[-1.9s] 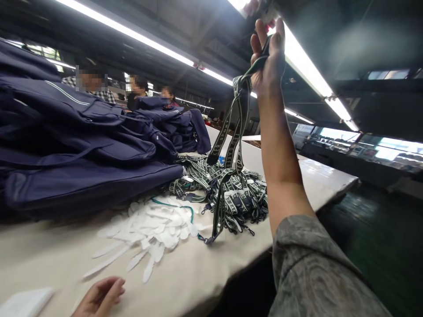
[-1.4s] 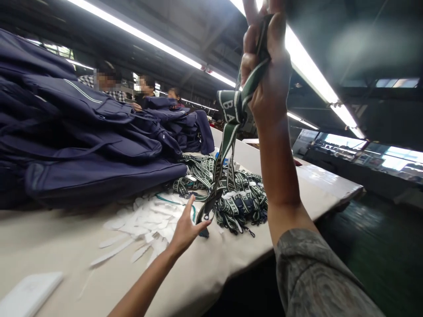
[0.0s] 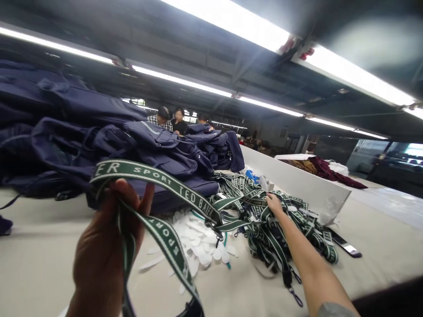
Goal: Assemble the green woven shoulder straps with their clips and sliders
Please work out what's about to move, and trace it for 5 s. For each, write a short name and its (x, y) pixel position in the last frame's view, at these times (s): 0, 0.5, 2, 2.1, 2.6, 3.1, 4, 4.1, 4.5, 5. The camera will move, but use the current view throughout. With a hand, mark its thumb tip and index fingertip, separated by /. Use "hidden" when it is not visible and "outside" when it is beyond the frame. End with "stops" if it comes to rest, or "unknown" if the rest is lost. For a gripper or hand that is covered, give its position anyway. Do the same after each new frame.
green woven shoulder strap with clips: (132, 180) (139, 179) (215, 197) (218, 197) (142, 217) (136, 202) (182, 264) (160, 232) (158, 229) (143, 242)
green woven shoulder strap with clips: (268, 231) (270, 238) hidden hidden hidden (276, 247) stops
left hand: (111, 198)/(112, 179) (123, 194)/(133, 182) (175, 272)/(178, 280) (181, 274)/(182, 275) (143, 209)/(146, 201) (139, 192)/(140, 185) unknown
right hand: (264, 195)/(265, 195) (265, 196)/(270, 196) (235, 161)/(224, 148) (224, 172)/(213, 160) (168, 241)/(156, 210) (165, 227)/(159, 224) (223, 239)/(219, 242) (198, 244)/(193, 249) (172, 242)/(160, 207) (168, 246)/(163, 226)

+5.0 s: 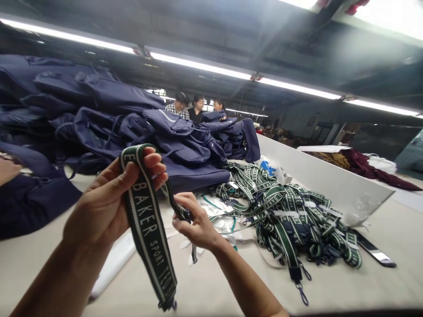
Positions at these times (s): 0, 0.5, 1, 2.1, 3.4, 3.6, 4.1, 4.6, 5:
green woven shoulder strap with clips: (147, 216) (153, 221) (151, 216) (145, 211) (163, 249) (162, 247) (156, 236) (178, 224) (185, 232)
left hand: (140, 165)/(145, 153) (145, 166)/(147, 158) (147, 168)/(149, 166) (156, 188)/(159, 193) (175, 226)/(184, 232) (177, 243)/(189, 243) (151, 248)/(161, 240) (173, 221)/(173, 208) (183, 229)/(178, 229)
right hand: (172, 223)/(168, 205) (170, 230)/(140, 235) (156, 244)/(151, 241) (159, 238)/(168, 229) (175, 210)/(173, 218) (186, 191)/(186, 192) (189, 184)/(187, 183) (193, 183)/(190, 182) (191, 201)/(187, 200)

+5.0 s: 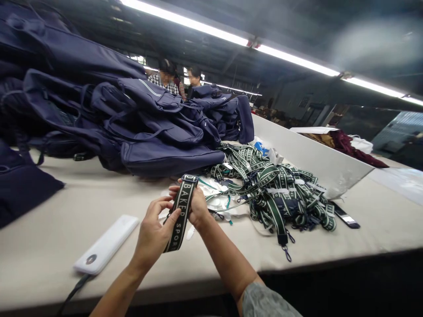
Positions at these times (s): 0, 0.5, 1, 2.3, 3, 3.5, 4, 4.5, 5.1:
green woven shoulder strap with clips: (181, 213) (174, 229) (162, 250) (172, 240) (158, 239) (148, 241) (136, 243) (165, 231) (126, 233)
white paper band: hidden hidden hidden hidden hidden (193, 186) (196, 173) (184, 226) (159, 256)
left hand: (179, 210)/(173, 211) (172, 221)/(167, 227) (165, 230)/(164, 246) (181, 252)/(174, 249) (162, 240)/(162, 247) unknown
right hand: (185, 182)/(180, 181) (177, 206)/(169, 205) (177, 214)/(166, 209) (165, 223)/(170, 212) (178, 191)/(177, 195) (181, 194)/(185, 190) (191, 176)/(192, 177) (185, 190)/(187, 193) (156, 265)/(163, 261)

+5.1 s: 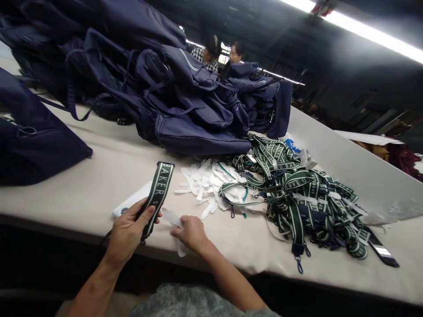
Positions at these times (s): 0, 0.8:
green woven shoulder strap with clips: (155, 199) (180, 219)
white paper band: (176, 225) (177, 204)
left hand: (157, 207)/(156, 202) (176, 222)/(174, 216)
right hand: (172, 232)/(179, 231) (180, 217)/(189, 218)

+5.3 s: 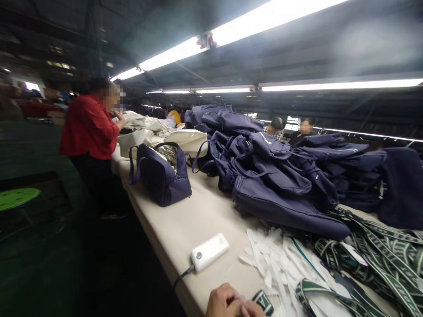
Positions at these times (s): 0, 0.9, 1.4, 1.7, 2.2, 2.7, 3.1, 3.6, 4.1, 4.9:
green woven shoulder strap with clips: (256, 308) (251, 313) outside outside outside outside outside outside outside outside
white paper band: hidden hidden (241, 301) (238, 302) (244, 310) (242, 310) (247, 305) (246, 311) (244, 311) (252, 316)
left hand: (242, 302)/(237, 312) (236, 304)/outside (235, 303)/outside (234, 301)/outside (242, 306)/(244, 308) (244, 308)/(243, 313) (248, 310)/(243, 307) (249, 314)/(244, 312) (245, 310)/outside (250, 303)/(247, 310)

